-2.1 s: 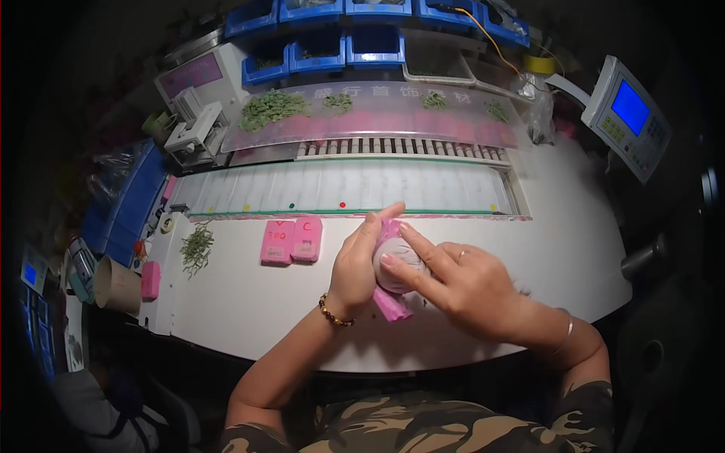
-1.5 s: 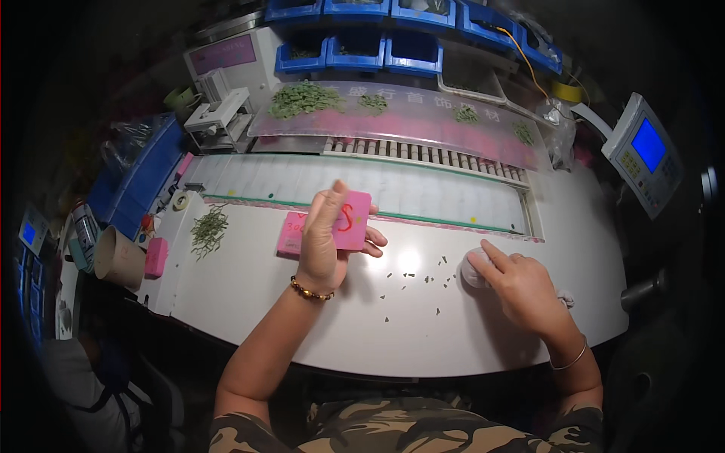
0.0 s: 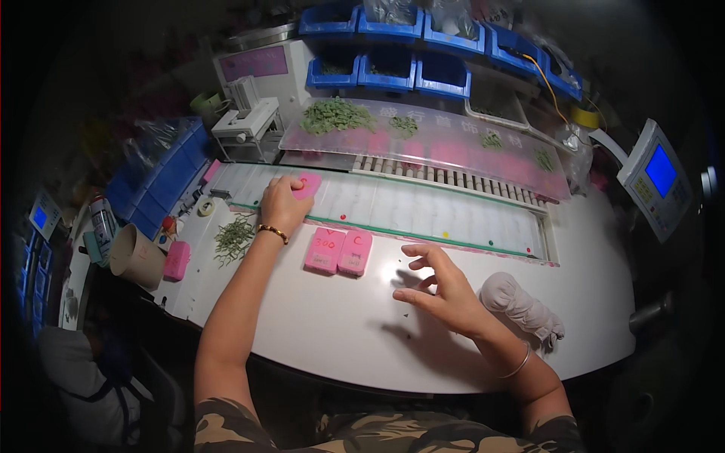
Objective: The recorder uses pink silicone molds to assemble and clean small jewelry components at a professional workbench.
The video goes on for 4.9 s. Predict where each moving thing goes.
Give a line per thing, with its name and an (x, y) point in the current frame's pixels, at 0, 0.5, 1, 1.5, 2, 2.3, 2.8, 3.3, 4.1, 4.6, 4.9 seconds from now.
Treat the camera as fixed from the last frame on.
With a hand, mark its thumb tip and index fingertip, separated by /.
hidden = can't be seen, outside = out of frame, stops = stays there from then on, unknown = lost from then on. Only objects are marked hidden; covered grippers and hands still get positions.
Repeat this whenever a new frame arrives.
pink silicone mold marked S: (305, 186) (269, 173) (269, 173) (269, 173) (270, 172) (273, 174) (280, 176) stops
pink silicone mold marked C: (355, 251) (355, 251) (355, 251) (356, 252) (357, 254) (398, 245) (454, 260) (455, 262) (458, 249) (462, 269) (432, 280)
pink silicone mold with red marking: (212, 171) (214, 169) (214, 169) (230, 153) (236, 174) (236, 174) (236, 174) (236, 174) hidden hidden hidden
green wax piece with two loops: hidden hidden hidden hidden hidden hidden hidden hidden (466, 251) (444, 257) (430, 261)
left hand: (308, 196)/(297, 185) (243, 149)/(231, 150) (208, 175)/(203, 179) (228, 160)/(218, 169) (279, 184)/(265, 176) (300, 177)/(290, 167) (446, 267)/(460, 244) (457, 302)/(462, 240) (449, 275)/(439, 218) (448, 256)/(445, 249) (430, 224)/(441, 243)
right hand: (398, 295)/(407, 252) (357, 283)/(363, 228) (356, 285)/(358, 240) (358, 283)/(362, 237) (358, 281)/(367, 231) (391, 275)/(406, 216) (450, 296)/(470, 227) (467, 269)/(464, 252) (472, 262)/(473, 228) (469, 267)/(460, 242) (434, 298)/(447, 238)

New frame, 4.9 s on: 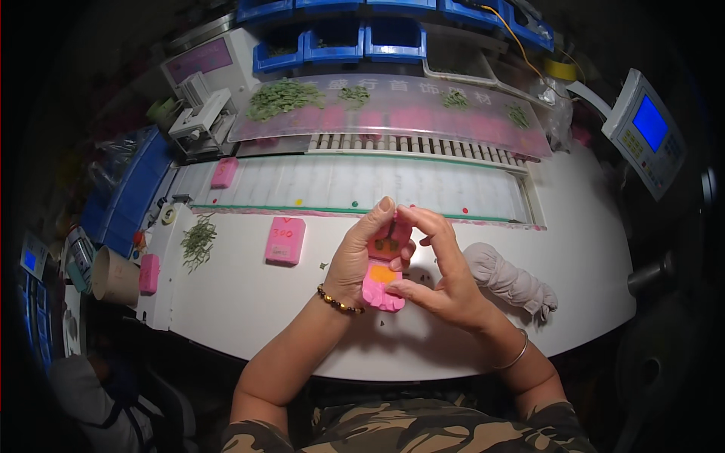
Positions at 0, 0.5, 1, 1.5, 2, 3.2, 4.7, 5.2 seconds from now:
pink silicone mold marked C: (385, 265) (390, 257) (389, 298) (306, 246) (369, 188) (352, 227) (252, 173) (251, 175)
pink silicone mold marked 300: (284, 240) (284, 240) (284, 240) (284, 240) (284, 240) (284, 240) (284, 240) (325, 246)
green wax piece with two loops: (387, 241) (391, 261) (417, 237) hidden hidden hidden hidden hidden
left hand: (382, 199)/(400, 218) (377, 203)/(385, 226) (413, 245)/(420, 253) (354, 212)/(348, 216) (372, 136)/(375, 155) (339, 187)/(360, 198) (267, 181)/(247, 171) (341, 264)/(318, 219)
right hand: (397, 282)/(402, 214) (408, 269)/(415, 260) (417, 269)/(428, 265) (444, 264)/(444, 254) (486, 297)/(478, 245) (504, 278)/(487, 249) (416, 280)/(414, 238) (405, 293)/(403, 253)

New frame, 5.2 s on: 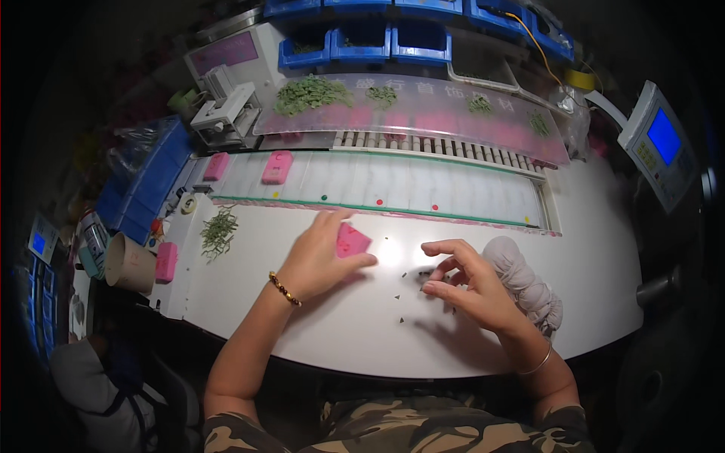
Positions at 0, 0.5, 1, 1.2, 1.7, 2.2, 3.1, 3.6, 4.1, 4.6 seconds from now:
pink silicone mold marked 300: (350, 241) (422, 274) (464, 240) (452, 267) (430, 277) (420, 278) (405, 265) (401, 303) (408, 313) (411, 303)
green wax piece with three rings: hidden hidden hidden hidden (414, 261) (412, 266) (410, 276) (440, 270) (439, 296) (437, 277)
heart-shaped pink and yellow mold insert: hidden hidden hidden hidden hidden hidden (404, 279) (440, 271) (439, 299) (436, 278)
left hand: (364, 260)/(342, 215) (423, 313)/(430, 233) (415, 246)/(403, 208) (408, 238)/(434, 233) (391, 212)/(429, 236) (399, 228)/(411, 248) (377, 215)/(388, 231) (426, 252)/(433, 244) (427, 289)/(420, 280) (430, 277)/(422, 273)
right hand: (427, 291)/(427, 252) (420, 296)/(428, 251) (471, 233)/(459, 206) (454, 256)/(437, 232) (424, 301)/(436, 225) (433, 276)/(432, 263) (432, 288)/(428, 278) (464, 268)/(462, 267) (454, 287)/(447, 265) (444, 272)/(441, 265)

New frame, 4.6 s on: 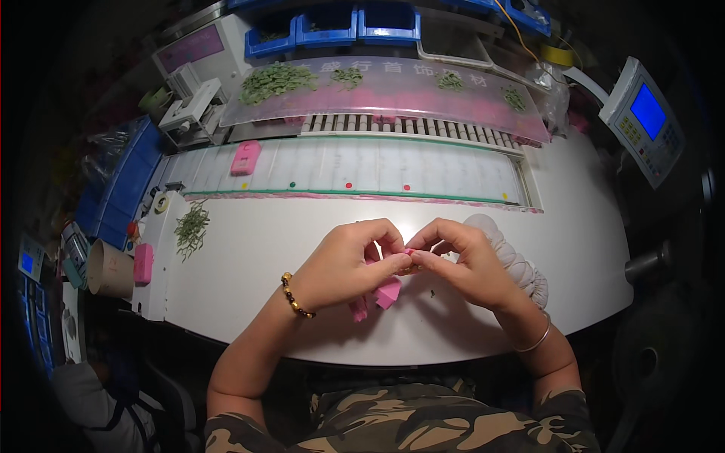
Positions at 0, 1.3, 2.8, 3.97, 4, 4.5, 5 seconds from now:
pink silicone mold marked 300: (374, 290) (382, 279) (374, 259) (379, 274) (379, 274) (380, 288) (374, 279)
green wax piece with three rings: (410, 260) (402, 238) (400, 223) (414, 224) (413, 224) (414, 222) (396, 222)
heart-shaped pink and yellow mold insert: (409, 262) (396, 240) (409, 231) (393, 240) (393, 240) (402, 260) (399, 255)
left hand: (403, 260)/(394, 256) (398, 247)/(395, 239) (389, 236)/(382, 216) (391, 241)/(390, 221) (391, 242)/(390, 222) (398, 264)/(399, 247) (390, 248)/(391, 240)
right hand: (417, 254)/(414, 247) (415, 229)/(407, 229) (443, 211)/(433, 215) (406, 231)/(401, 235) (407, 229)/(401, 234) (411, 221)/(402, 224) (394, 226)/(388, 227)

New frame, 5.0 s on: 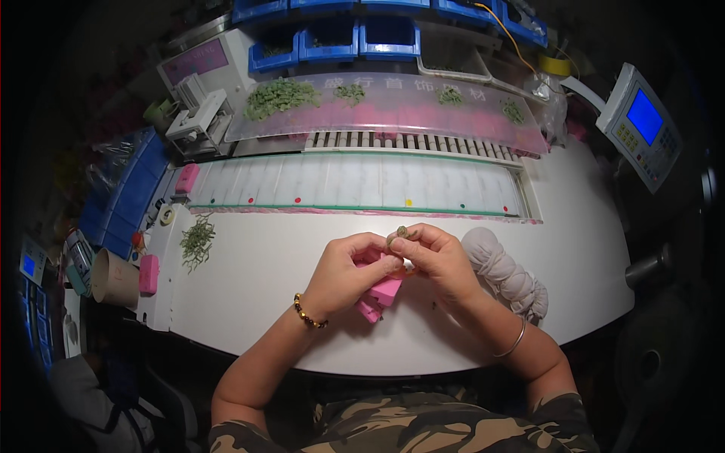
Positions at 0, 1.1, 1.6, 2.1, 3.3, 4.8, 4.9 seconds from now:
pink silicone mold marked 300: (378, 291) (350, 300) (360, 302) (353, 267) (403, 264) (399, 263) (402, 248)
white cloth powder pouch: (505, 272) (505, 272) (505, 272) (505, 272) (505, 272) (481, 214) (455, 245)
green wax piece with three rings: (400, 236) (364, 163) hidden hidden hidden hidden hidden
heart-shaped pink and yellow mold insert: (402, 267) (371, 271) (374, 273) (353, 220) (435, 234) stops
left hand: (394, 261)/(395, 253) (376, 272)/(382, 271) (379, 271)/(387, 271) (361, 234)/(356, 204) (382, 213)/(410, 224) (379, 212)/(419, 239) (375, 200)/(419, 226)
right hand: (398, 239)/(392, 240) (362, 170)/(373, 177) (351, 32)/(357, 33) (404, 222)/(399, 212) (415, 306)/(404, 271) (471, 248)/(450, 213) (453, 260)/(424, 233)

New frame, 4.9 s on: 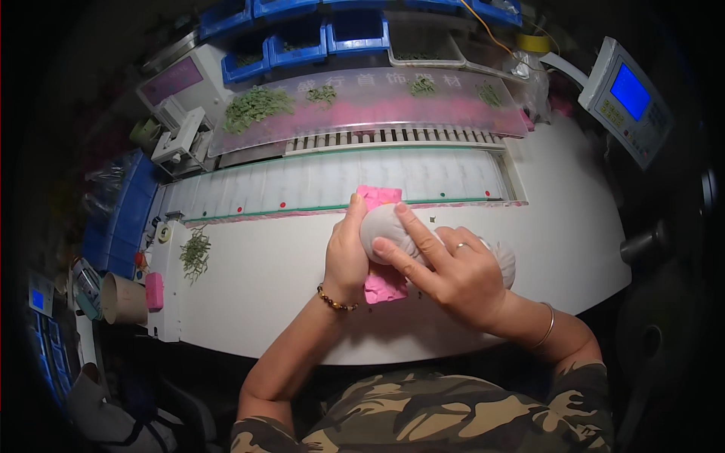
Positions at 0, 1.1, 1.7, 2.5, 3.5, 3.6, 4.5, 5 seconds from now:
pink silicone mold marked 300: (382, 245) (324, 235) (334, 239) (345, 247) (372, 253) (374, 234) (420, 255) (426, 263)
white cloth powder pouch: (425, 243) (461, 222) (487, 230) (483, 238) stops
heart-shaped pink and yellow mold insert: (408, 232) (408, 232) (408, 232) (473, 201) (480, 212) (476, 214) (464, 224) (424, 244)
left hand: (351, 201)/(397, 222) (277, 211)/(331, 207) (292, 209)/(336, 208) (304, 210)/(353, 219) (340, 216)/(381, 226) (352, 221)/(384, 229) (403, 244)/(414, 235) (430, 287)/(413, 228)
right hand: (428, 256)/(395, 234) (463, 245)/(437, 212) (481, 233)/(459, 205) (492, 211)/(489, 193) (497, 212)/(489, 194) (488, 218)/(480, 199) (473, 231)/(467, 220) (439, 253)/(443, 244)

